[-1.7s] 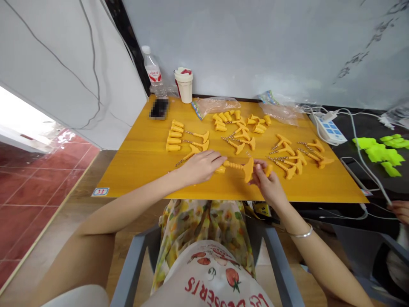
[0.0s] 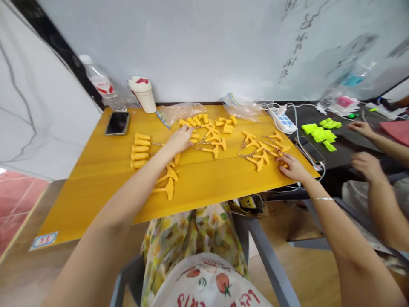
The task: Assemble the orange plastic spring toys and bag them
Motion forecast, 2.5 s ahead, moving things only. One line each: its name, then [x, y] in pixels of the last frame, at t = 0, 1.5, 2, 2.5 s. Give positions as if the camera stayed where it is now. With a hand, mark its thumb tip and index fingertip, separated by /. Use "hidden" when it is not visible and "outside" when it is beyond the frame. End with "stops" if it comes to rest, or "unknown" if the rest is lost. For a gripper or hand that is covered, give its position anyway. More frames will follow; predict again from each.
orange T-handle with spring: [282, 162] [275, 155] [260, 160] hidden
right hand: [279, 167]/[276, 163] [273, 156]/[275, 145] [185, 155]/[180, 148] [173, 145]/[169, 138]

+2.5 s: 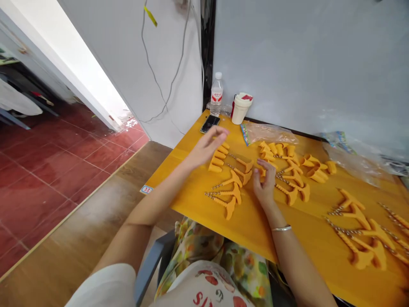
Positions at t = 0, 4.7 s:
left hand: [222, 137]/[224, 139] [201, 119]/[208, 126]
right hand: [255, 172]/[256, 164] [249, 173]/[248, 166]

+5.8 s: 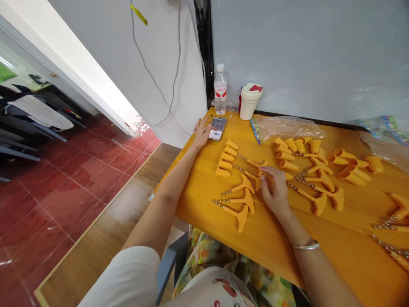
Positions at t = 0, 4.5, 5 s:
orange plastic cap: [270, 177] [282, 176] [282, 176]
left hand: [210, 124]/[216, 128] [199, 126]/[203, 122] [198, 143]/[204, 139]

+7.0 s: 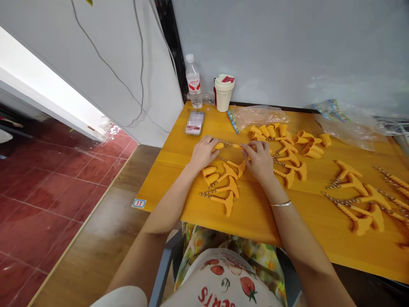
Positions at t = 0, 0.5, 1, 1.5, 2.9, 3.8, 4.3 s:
orange T-handle with spring: [242, 148] [236, 151] [240, 152] [242, 155] [225, 134] [225, 140] [225, 140]
orange T-handle with spring: [236, 166] [236, 166] [236, 166] [236, 166] [236, 166] [240, 155] [244, 153]
orange plastic cap: [217, 146] [224, 152] [223, 154] [225, 154] [213, 135] stops
left hand: [216, 149]/[220, 143] [223, 154]/[227, 149] [228, 155]/[230, 151] [230, 155]/[230, 151] [219, 137]/[218, 134] [210, 152]/[214, 147] [219, 153]/[221, 146]
right hand: [245, 152]/[241, 145] [241, 154]/[236, 148] [244, 155]/[238, 144] [252, 144]/[239, 146] [241, 154]/[240, 155] [242, 158]/[241, 155] [248, 158]/[245, 153]

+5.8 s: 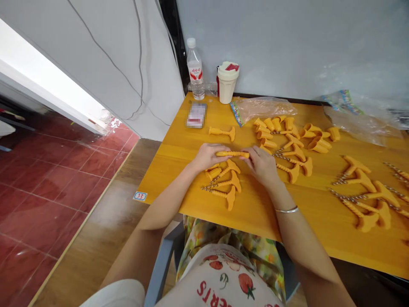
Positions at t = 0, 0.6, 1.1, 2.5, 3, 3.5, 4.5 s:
orange T-handle with spring: [240, 154] [227, 138] [227, 144] stops
orange T-handle with spring: [230, 167] [230, 167] [230, 166] [253, 152] [240, 158] [243, 154] [239, 151]
orange plastic cap: [223, 153] [214, 140] stops
left hand: [231, 155]/[230, 152] [221, 144]/[221, 138] [219, 144]/[221, 137] [223, 163]/[222, 159] [233, 164]/[233, 159] [234, 157]/[233, 153] [232, 154]/[230, 150]
right hand: [243, 154]/[241, 154] [245, 149]/[241, 160] [232, 168]/[226, 159] [260, 145]/[257, 140] [248, 151]/[243, 146] [246, 152]/[245, 160] [245, 153]/[244, 146]

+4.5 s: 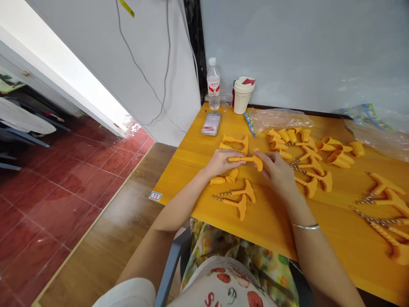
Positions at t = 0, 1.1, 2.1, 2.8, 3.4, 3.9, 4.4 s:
orange T-handle with spring: [252, 160] [237, 159] [240, 154] stops
orange T-handle with spring: [245, 191] [245, 191] [244, 191] [260, 161] [247, 168] [249, 164] [250, 166]
orange plastic cap: [235, 159] [226, 155] [224, 149] stops
orange plastic cap: [233, 176] [233, 176] [241, 180] [229, 160] [237, 167] [231, 165] [234, 168]
left hand: [245, 162]/[243, 158] [232, 160]/[231, 155] [240, 177]/[240, 166] [230, 160]/[233, 156] [238, 167]/[241, 164] [241, 166]/[240, 162] [241, 169]/[242, 164]
right hand: [258, 162]/[257, 155] [252, 163]/[249, 171] [242, 190]/[241, 187] [264, 163]/[258, 159] [248, 171]/[244, 165] [260, 163]/[253, 152] [261, 159]/[253, 153]

